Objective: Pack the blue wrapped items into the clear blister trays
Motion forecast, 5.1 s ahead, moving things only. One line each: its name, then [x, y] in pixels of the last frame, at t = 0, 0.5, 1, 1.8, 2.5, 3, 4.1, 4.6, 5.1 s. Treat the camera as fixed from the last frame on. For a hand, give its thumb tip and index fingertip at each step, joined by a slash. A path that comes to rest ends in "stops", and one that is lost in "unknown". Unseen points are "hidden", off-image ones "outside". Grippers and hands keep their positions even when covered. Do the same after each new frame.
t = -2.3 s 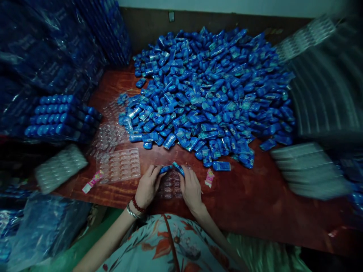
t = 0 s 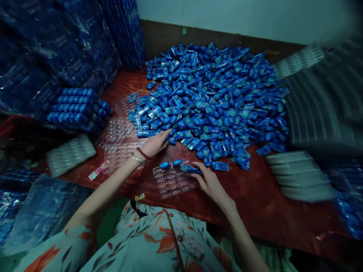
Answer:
clear blister tray: [173, 180] [173, 180] [170, 184] [166, 183] [165, 181] [163, 181] [160, 184] stops
blue wrapped item: [164, 165] [164, 165] [164, 165] [164, 165] [167, 153] [163, 155] [162, 164] [160, 166] [159, 166]
blue wrapped item: [171, 134] [163, 178] [167, 170] [163, 167] stops
blue wrapped item: [190, 169] [181, 169] [175, 174] [174, 173] [174, 172] [175, 172] [172, 174] [170, 175] [168, 173]
left hand: [166, 141]/[171, 131] [157, 181]/[161, 177] [164, 178]/[170, 174] [151, 167]/[151, 156] [168, 155]/[162, 152] [152, 165]/[160, 158] [158, 169]/[162, 171] [154, 173]/[161, 170] unknown
right hand: [192, 172]/[189, 163] [188, 175]/[179, 171] [180, 179]/[176, 175] [179, 177]/[174, 171] [181, 177]/[174, 172] [182, 178]/[174, 174] [172, 178]/[167, 176] [170, 181]/[165, 179] [169, 179]/[166, 171]

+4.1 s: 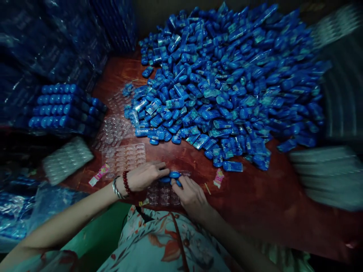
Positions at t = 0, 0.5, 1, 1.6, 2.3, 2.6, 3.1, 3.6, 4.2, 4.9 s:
clear blister tray: [164, 192] [163, 192] [162, 191] [166, 192] [176, 170] stops
blue wrapped item: [165, 173] [163, 177] [161, 176] [159, 175] [166, 163] [174, 166] stops
blue wrapped item: [175, 175] [175, 175] [175, 175] [169, 178] [181, 163] [186, 168] stops
blue wrapped item: [165, 180] [165, 180] [165, 180] [159, 180] [166, 166] [172, 173] stops
blue wrapped item: [177, 182] [175, 185] [173, 184] [169, 185] [178, 170] [184, 174] stops
blue wrapped item: hidden hidden hidden hidden hidden hidden [158, 175] [172, 166] [172, 178] [172, 178]
blue wrapped item: hidden hidden hidden hidden hidden hidden [188, 184] [183, 174] [180, 184] [180, 184]
blue wrapped item: hidden hidden hidden hidden hidden hidden hidden hidden [163, 137] [150, 167]
right hand: [178, 185]/[172, 182] [176, 189]/[170, 185] [175, 186]/[171, 176] [171, 180]/[166, 173] [190, 150]/[186, 146] [188, 136]/[183, 129] [202, 173]/[197, 165] [188, 171]/[180, 164] [206, 144]/[205, 140] [213, 158]/[210, 154]

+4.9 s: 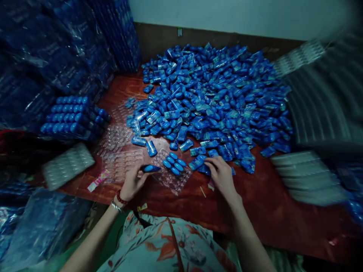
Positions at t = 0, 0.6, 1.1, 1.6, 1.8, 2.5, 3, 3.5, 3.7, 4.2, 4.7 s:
clear blister tray: [170, 171] [170, 171] [173, 176] [178, 179] stops
blue wrapped item: [150, 168] [162, 171] [167, 178] [170, 180] [172, 179] [173, 182] stops
blue wrapped item: hidden hidden [206, 155] [185, 184] stops
blue wrapped item: [151, 148] [151, 148] [151, 148] [151, 148] [151, 148] [153, 146] [156, 186] [169, 187] [172, 185] [175, 192] [175, 192]
blue wrapped item: [204, 169] [197, 178] [197, 178] [197, 178] [197, 178] [199, 189] [182, 190] [183, 189] [181, 187] [186, 190] [186, 190]
left hand: [149, 170]/[150, 165] [153, 174]/[161, 173] [161, 183]/[165, 181] [162, 183]/[169, 182] [166, 184]/[172, 183] [154, 153]/[160, 149] [151, 191]/[150, 181] [162, 192]/[171, 185] [168, 192]/[172, 190] [162, 177]/[169, 170] [173, 148]/[176, 143]
right hand: [206, 161]/[204, 158] [191, 159]/[194, 156] [198, 159]/[203, 150] [187, 189]/[177, 183] [182, 186]/[175, 181] [198, 185]/[201, 181] [189, 198]/[182, 191] [188, 193]/[181, 190] [182, 192]/[177, 192] [189, 184]/[187, 173] [197, 154]/[197, 150]

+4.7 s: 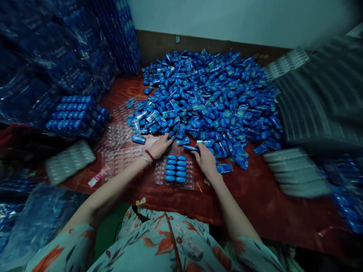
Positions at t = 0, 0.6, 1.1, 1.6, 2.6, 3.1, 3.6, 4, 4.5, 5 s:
blue wrapped item: [170, 139] [153, 178] [157, 186] [159, 189] [167, 185] [168, 188] [168, 183] stops
blue wrapped item: [191, 149] [190, 186] [191, 192] [193, 184] [181, 185] [176, 188] [179, 182] stops
blue wrapped item: hidden hidden hidden hidden hidden hidden hidden [178, 131] [167, 136] [154, 153]
blue wrapped item: hidden hidden hidden hidden hidden hidden hidden [185, 144] [192, 157] [192, 160]
left hand: [171, 145]/[174, 141] [148, 178]/[147, 171] [153, 190]/[154, 185] [154, 194]/[154, 185] [158, 192]/[169, 185] [166, 197]/[170, 196] [161, 179]/[170, 171] [178, 138]/[183, 130] [166, 144]/[172, 138] [152, 156]/[152, 148]
right hand: [193, 150]/[194, 147] [194, 184]/[195, 178] [196, 192]/[197, 185] [198, 187]/[196, 183] [190, 193]/[178, 186] [181, 195]/[172, 188] [185, 184]/[182, 175] [186, 146]/[184, 139] [197, 156]/[196, 150] [192, 163]/[192, 156]

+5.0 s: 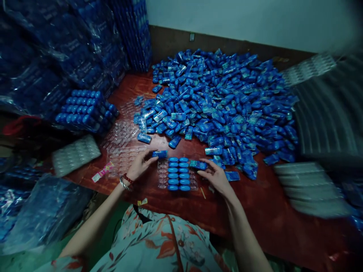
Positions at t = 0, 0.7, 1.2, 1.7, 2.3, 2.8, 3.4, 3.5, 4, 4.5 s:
clear blister tray: [178, 174] [178, 174] [177, 174] [180, 163] [181, 166] stops
blue wrapped item: [159, 154] [162, 161] [165, 160] [169, 148] stops
blue wrapped item: [198, 165] [196, 162] [194, 163] [197, 153] [202, 158] stops
blue wrapped item: [175, 141] [175, 141] [175, 141] [175, 141] [176, 140] [153, 153] [166, 153] [166, 152] hidden hidden
blue wrapped item: hidden hidden hidden hidden [213, 150] [203, 165] [198, 161] [196, 160] [201, 164] [201, 164]
left hand: [157, 157]/[157, 149] [156, 165]/[161, 157] [159, 161]/[165, 162] [167, 151]/[173, 148] [175, 144]/[170, 139] [151, 155]/[152, 150] [163, 157]/[171, 152] [163, 156]/[172, 152] [168, 154]/[175, 152] [167, 154]/[175, 150]
right hand: [199, 168]/[199, 160] [197, 166]/[196, 166] [201, 167]/[195, 166] [198, 157]/[196, 156] [209, 147]/[217, 146] [204, 171]/[202, 163] [200, 165]/[193, 163] [198, 165]/[193, 163] [227, 175]/[221, 169] [204, 174]/[207, 166]

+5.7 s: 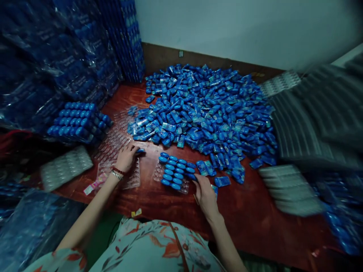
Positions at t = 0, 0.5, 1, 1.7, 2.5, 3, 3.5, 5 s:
blue wrapped item: [139, 152] [152, 163] [164, 169] stops
blue wrapped item: hidden hidden hidden [161, 143] [150, 161] [149, 160] [160, 172] [160, 172]
blue wrapped item: hidden hidden hidden hidden [205, 168] [198, 189] [188, 186] [189, 184]
blue wrapped item: hidden hidden hidden hidden [216, 188] [216, 188] [216, 188] [196, 187]
left hand: [136, 153]/[140, 149] [152, 169]/[160, 163] [164, 176]/[164, 176] [162, 146]/[165, 140] [148, 166]/[154, 155] [149, 161]/[152, 159] [154, 174]/[161, 169] [151, 181]/[155, 177]
right hand: [197, 184]/[193, 174] [194, 183]/[186, 178] [195, 185]/[186, 178] [207, 179]/[207, 172] [200, 170]/[206, 165] [201, 192]/[198, 186] [198, 192]/[188, 189] [199, 198]/[196, 190]

